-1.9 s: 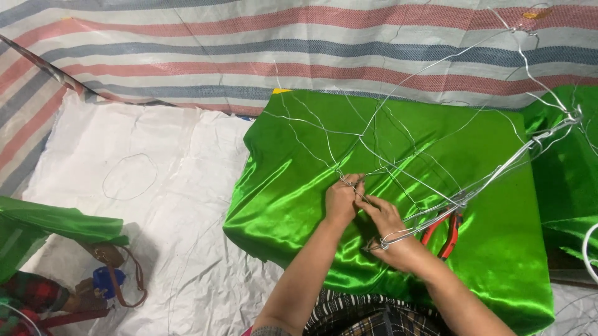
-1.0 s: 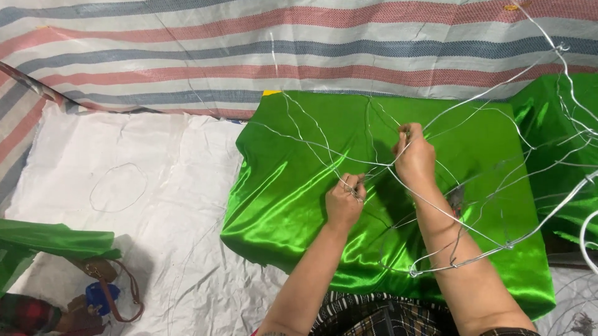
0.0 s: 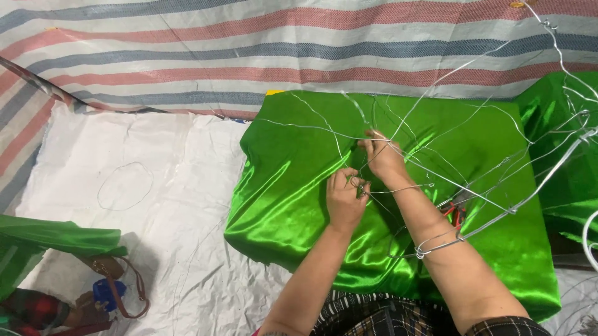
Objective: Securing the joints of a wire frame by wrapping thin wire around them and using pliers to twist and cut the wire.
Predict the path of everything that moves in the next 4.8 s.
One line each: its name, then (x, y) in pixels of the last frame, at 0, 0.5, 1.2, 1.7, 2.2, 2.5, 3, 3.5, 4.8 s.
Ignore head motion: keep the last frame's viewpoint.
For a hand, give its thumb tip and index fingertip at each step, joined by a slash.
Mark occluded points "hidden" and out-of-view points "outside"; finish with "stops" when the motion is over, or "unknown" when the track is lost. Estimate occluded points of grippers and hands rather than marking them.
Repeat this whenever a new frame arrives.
silver wire frame: (472, 149) (468, 135) (469, 134) (468, 137) (486, 128) (499, 121) (489, 118) (490, 79) (492, 98)
long thin wire strand: (357, 185) (358, 182) (364, 186) (365, 196) (365, 191) (365, 196) (370, 196) (371, 228) (217, 232)
left hand: (365, 184)/(360, 184) (370, 185)/(359, 189) (376, 192)/(368, 189) (360, 203)/(359, 190) (351, 204)/(350, 203) (331, 197)/(329, 200) (357, 207)/(349, 208) (293, 256)/(282, 266) (190, 283)/(172, 298)
right hand: (365, 140)/(364, 133) (383, 201)/(374, 182) (383, 193)/(377, 172) (382, 196)/(376, 176) (384, 188)/(381, 180) (397, 184)/(399, 171) (394, 188)/(396, 174) (406, 155)/(398, 148) (424, 219)/(436, 182)

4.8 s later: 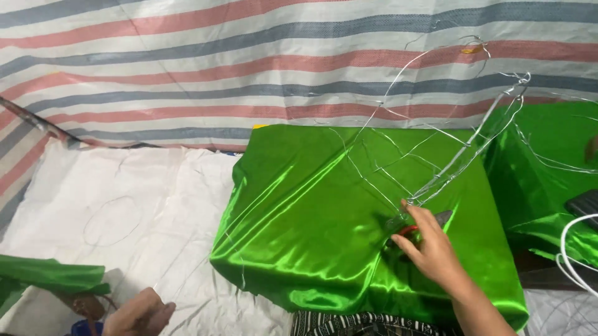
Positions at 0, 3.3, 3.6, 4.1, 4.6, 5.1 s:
silver wire frame: (435, 131) (357, 167) (357, 167) (372, 141) (388, 100) (398, 100)
long thin wire strand: (201, 257) (440, 316) (275, 247) (266, 260) (323, 265) (335, 272)
left hand: (173, 308)/(154, 323) outside (198, 312)/outside (211, 311)/(220, 329) (275, 292)/(265, 310) (289, 293)/(279, 310)
right hand: (395, 239)/(403, 205) (268, 296)/(262, 292) (315, 283)/(308, 284) (342, 231)/(354, 188) (375, 177)/(382, 142) (382, 188)/(414, 148)

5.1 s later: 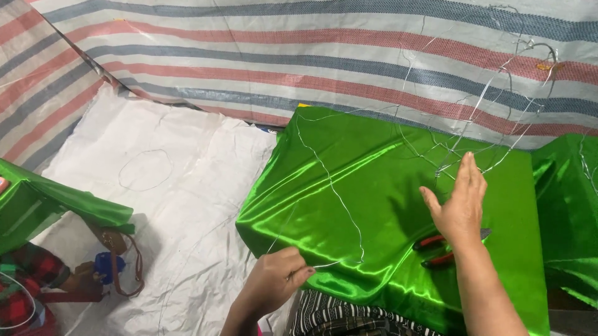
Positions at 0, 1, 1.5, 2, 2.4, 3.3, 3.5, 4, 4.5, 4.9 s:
silver wire frame: (472, 98) (466, 109) stops
long thin wire strand: (361, 259) (385, 226) (372, 205) (364, 172) (340, 182) (359, 215) (363, 215) (363, 222) (372, 210) (376, 230)
left hand: (311, 269)/(299, 282) (353, 247)/(346, 257) (358, 242)/(372, 229) (340, 186)/(347, 179) (315, 179)/(324, 180) (334, 200)/(339, 208) (336, 212)/(338, 222) (331, 223)/(323, 225) (360, 217)/(357, 222) (368, 233)/(362, 235)
right hand: (423, 189)/(470, 155) (394, 186)/(384, 189) (374, 183)/(369, 175) (427, 173)/(400, 180) (410, 193)/(385, 218) (447, 190)/(426, 219) (471, 187)/(448, 217) (466, 182)/(456, 211) (396, 199)/(377, 193) (399, 202)/(392, 203)

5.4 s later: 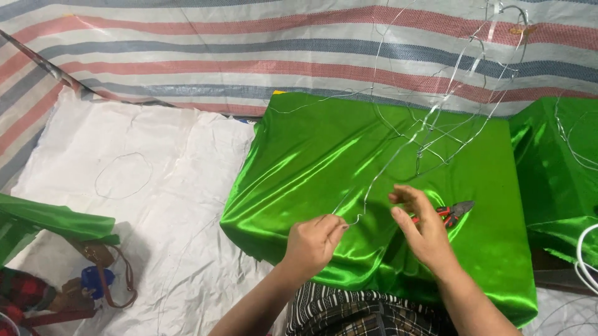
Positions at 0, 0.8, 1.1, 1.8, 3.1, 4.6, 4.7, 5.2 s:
long thin wire strand: (363, 210) (356, 186) (352, 191) (364, 202) (376, 212) (366, 211) (366, 212) (376, 213)
red-handled pliers: (447, 216) (449, 218) (451, 216) (421, 234) (390, 240) (384, 235) (388, 233) (399, 230)
left hand: (342, 223)/(343, 230) (346, 193)/(341, 202) (333, 196)/(337, 210) (352, 204)/(359, 208) (366, 211)/(371, 218) (354, 212)/(354, 218) (354, 213)/(354, 219) (360, 223)/(368, 216)
right hand: (394, 210)/(395, 189) (434, 255)/(447, 229) (455, 243)/(468, 225) (428, 270)/(420, 251) (395, 265)/(390, 252) (394, 264)/(385, 254) (399, 266)/(392, 255) (403, 257)/(401, 250)

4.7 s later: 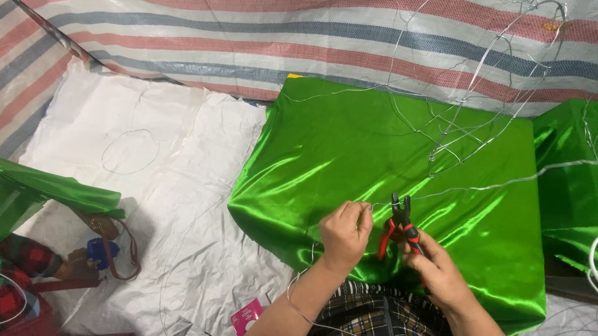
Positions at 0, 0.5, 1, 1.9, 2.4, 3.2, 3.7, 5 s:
long thin wire strand: (381, 204) (390, 206) (384, 208) (380, 200) (381, 201) (381, 204) (377, 199) (407, 206)
red-handled pliers: (400, 227) (413, 225) (396, 233) (396, 231) (397, 229) (396, 230) (391, 221) (452, 146)
left hand: (368, 205)/(368, 210) (372, 215)/(381, 208) (376, 214)/(372, 211) (376, 204)/(377, 207) (376, 206)/(378, 212) (375, 206)/(374, 210) (371, 202)/(372, 207) (382, 215)/(390, 213)
right hand: (408, 260)/(402, 249) (413, 252)/(412, 245) (399, 257)/(389, 239) (400, 255)/(394, 239) (401, 254)/(401, 239) (401, 250)/(402, 246) (398, 244)/(400, 235) (447, 152)/(447, 157)

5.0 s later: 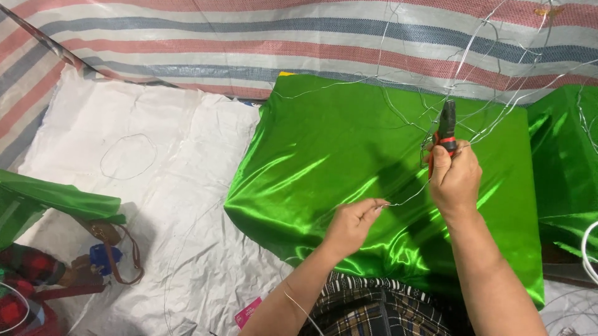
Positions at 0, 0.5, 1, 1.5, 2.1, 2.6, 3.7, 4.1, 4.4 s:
long thin wire strand: (402, 203) (395, 197) (371, 186) (373, 193) stops
red-handled pliers: (445, 140) (448, 150) (388, 223) (382, 225) (389, 223) (387, 223) (387, 225) stops
left hand: (377, 212)/(385, 210) (375, 204)/(375, 207) (362, 187)/(359, 194) (366, 192)/(359, 204) stops
right hand: (440, 146)/(441, 151) (455, 157)/(439, 162) (399, 252)/(385, 228) (382, 257)/(377, 238) (383, 241)/(382, 232) (385, 241)/(382, 233) (389, 244)/(387, 240) (390, 245)/(387, 242) (393, 244)/(393, 241)

